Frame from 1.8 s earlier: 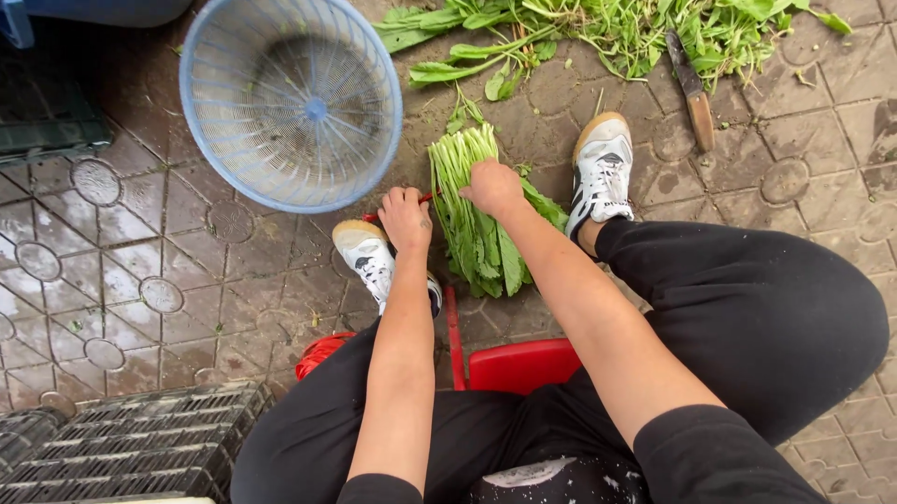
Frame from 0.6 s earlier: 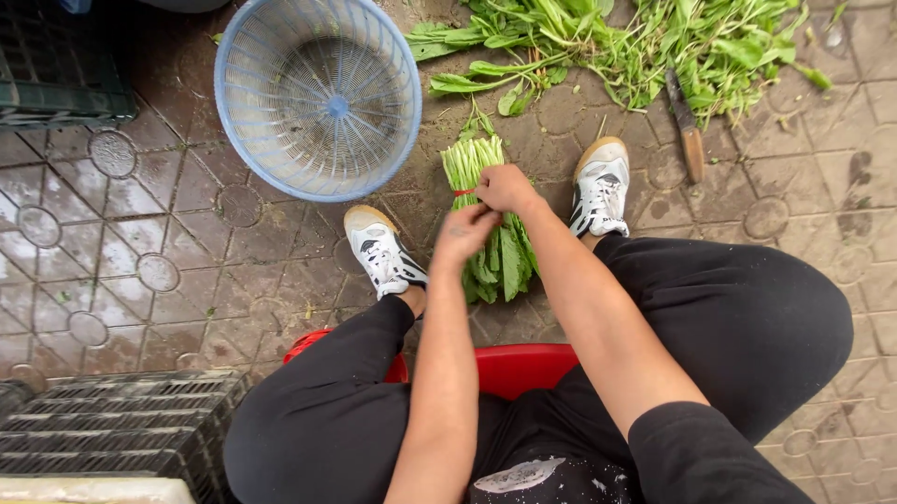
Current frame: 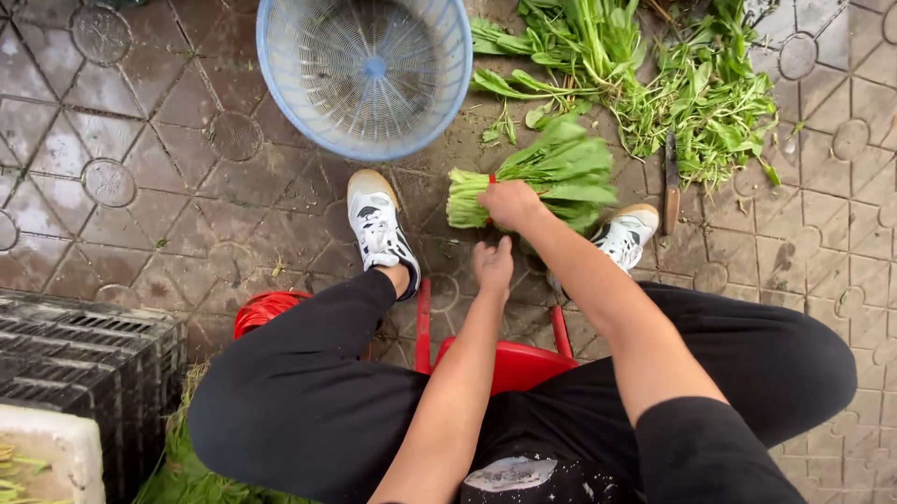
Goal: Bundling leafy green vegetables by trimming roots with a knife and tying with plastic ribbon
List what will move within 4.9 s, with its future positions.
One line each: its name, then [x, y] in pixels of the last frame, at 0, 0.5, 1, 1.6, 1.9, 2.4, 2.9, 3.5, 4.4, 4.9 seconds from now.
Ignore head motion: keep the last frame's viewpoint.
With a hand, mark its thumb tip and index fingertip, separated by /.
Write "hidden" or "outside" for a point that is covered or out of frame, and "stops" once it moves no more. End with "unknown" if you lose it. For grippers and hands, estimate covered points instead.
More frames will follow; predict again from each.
bunch of leafy greens: [540, 182] [536, 191] [546, 188] [531, 130] [558, 248] [593, 292] [457, 164] [623, 263] [592, 298] [489, 251]
red plastic ribbon strip: [492, 179] [487, 187] [499, 189] [564, 194] [642, 175] [571, 271] [570, 140] [609, 244] [583, 282] [585, 200]
left hand: [500, 235]/[475, 242] [480, 226]/[477, 175] [489, 239]/[483, 182] [637, 274]/[557, 231] [748, 497]/[765, 434] [623, 121]/[598, 94] [702, 409]/[662, 322] [589, 140]/[553, 126] [624, 171]/[564, 170] [712, 480]/[678, 422]
right hand: [491, 211]/[489, 210] [490, 212]/[487, 205] [506, 204]/[508, 206] [587, 181]/[600, 186] [670, 199]/[688, 201] [622, 254]/[649, 241] [578, 136]/[599, 132] [620, 212]/[644, 211] [630, 256]/[635, 245] [606, 214]/[617, 210]

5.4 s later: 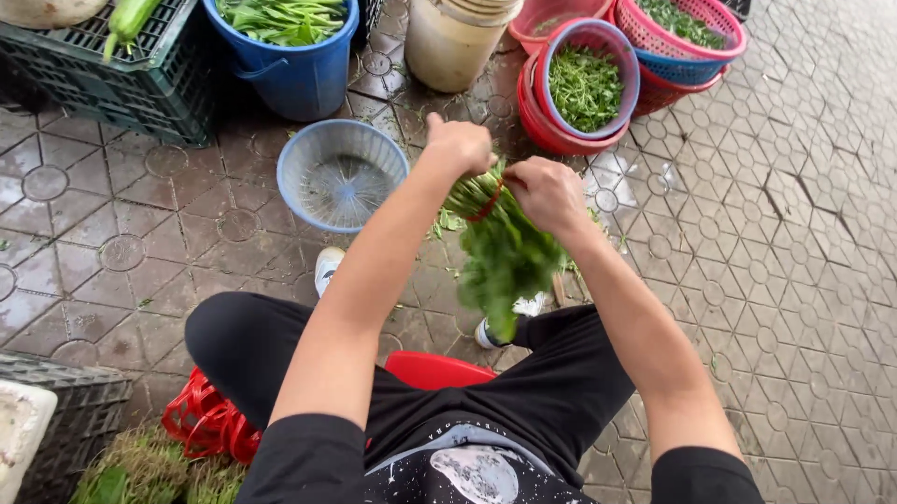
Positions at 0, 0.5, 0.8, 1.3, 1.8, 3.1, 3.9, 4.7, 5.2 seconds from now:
bunch of leafy greens: [500, 241] [403, 200] [472, 222] [458, 240] [464, 257] [461, 266] [458, 264] [459, 273] [467, 264]
red plastic ribbon strip: [486, 206] [463, 177] [462, 195] [432, 221] [435, 260] [427, 259] [428, 260] stops
left hand: [494, 160]/[480, 158] [478, 212]/[476, 214] [442, 175]/[455, 204] [444, 242]/[454, 261] [453, 311]/[454, 317] [420, 264]/[414, 268] [418, 267]/[418, 268] [421, 273]/[421, 278] [419, 260]/[415, 270]
right hand: [506, 182]/[507, 177] [475, 186]/[474, 182] [481, 192]/[477, 188] [441, 210]/[441, 206] [440, 264]/[440, 264] [418, 275]/[421, 277] [422, 277]/[424, 278] [424, 278]/[426, 277] [429, 278]/[432, 284]

